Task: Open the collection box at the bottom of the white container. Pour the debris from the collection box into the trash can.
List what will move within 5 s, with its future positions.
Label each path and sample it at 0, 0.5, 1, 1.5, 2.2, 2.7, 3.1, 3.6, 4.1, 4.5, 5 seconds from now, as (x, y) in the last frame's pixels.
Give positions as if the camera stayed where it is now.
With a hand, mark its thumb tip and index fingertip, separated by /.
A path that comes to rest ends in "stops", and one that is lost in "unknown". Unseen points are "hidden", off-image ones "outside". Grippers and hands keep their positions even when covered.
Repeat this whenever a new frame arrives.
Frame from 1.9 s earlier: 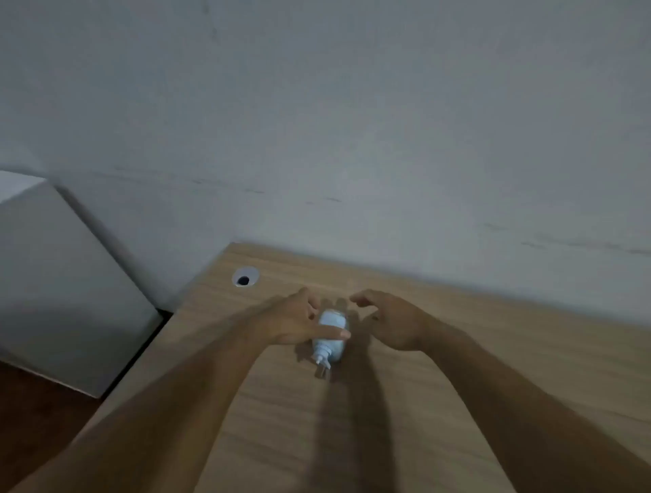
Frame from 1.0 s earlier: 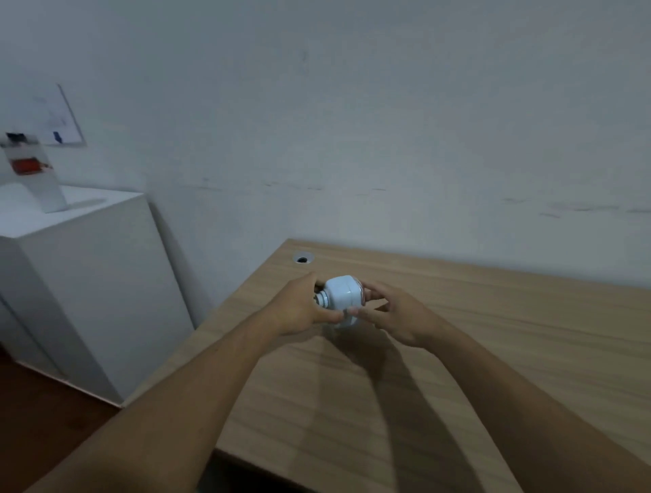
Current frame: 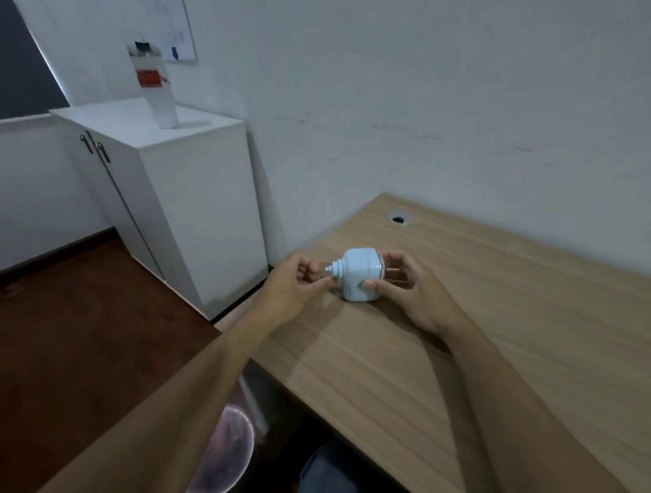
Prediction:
light blue pencil sharpener: (360, 273) (360, 274) (360, 273) (365, 271) (385, 265) (391, 264) stops
small translucent blue collection box: hidden hidden hidden (349, 286) (352, 279) (354, 280) (348, 291) (324, 330) (198, 350) (119, 371) (137, 415)
left hand: (331, 283)/(318, 276) (336, 290)/(342, 268) (358, 298)/(352, 272) (356, 297)/(354, 273) (346, 295)/(348, 263) (346, 297)/(348, 261) (339, 309)/(341, 271) (315, 354)/(314, 300) (187, 378)/(185, 334) (104, 400)/(104, 354) (131, 440)/(130, 404)
right hand: (369, 285)/(375, 259) (368, 282)/(374, 255) (369, 280)/(374, 253) (375, 276)/(379, 249) (396, 270)/(400, 245) (397, 271)/(405, 242) (407, 286)/(436, 256) (331, 352)/(343, 304) (205, 376)/(218, 335) (128, 393)/(142, 354) (148, 429)/(156, 399)

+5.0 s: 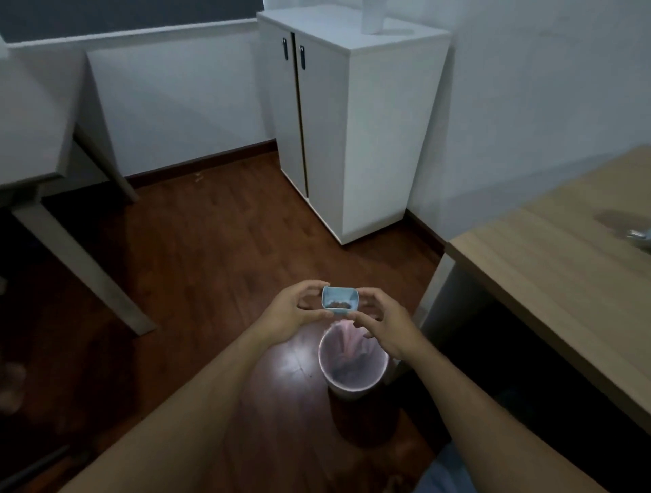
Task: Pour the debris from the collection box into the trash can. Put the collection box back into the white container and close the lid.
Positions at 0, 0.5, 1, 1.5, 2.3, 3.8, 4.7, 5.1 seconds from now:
light blue pencil sharpener: (642, 238) hidden hidden hidden hidden outside outside outside
small translucent blue collection box: (340, 300) (342, 335) (351, 352) (349, 355) (353, 327) (629, 248) outside outside
left hand: (336, 318)/(332, 288) (330, 348)/(331, 328) (343, 348)/(337, 360) (346, 340)/(332, 364) (346, 335)/(346, 320) (620, 258)/(601, 224) (645, 244)/(627, 215) outside
right hand: (350, 315)/(353, 292) (350, 345)/(350, 332) (364, 347)/(360, 358) (361, 342)/(358, 363) (361, 336)/(362, 317) outside outside outside

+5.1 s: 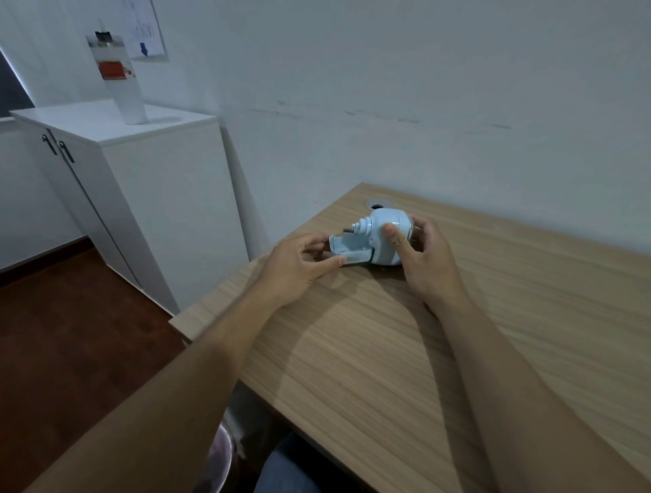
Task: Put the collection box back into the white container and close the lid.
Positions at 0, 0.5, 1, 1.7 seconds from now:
light blue pencil sharpener: (388, 236) (381, 243) (372, 260) (435, 238)
left hand: (344, 261)/(337, 238) (347, 265)/(343, 242) (360, 287)/(335, 236) (415, 259)/(414, 240)
right hand: (388, 224)/(399, 217) (378, 235)/(395, 227) (361, 255)/(394, 243) (428, 258)/(452, 226)

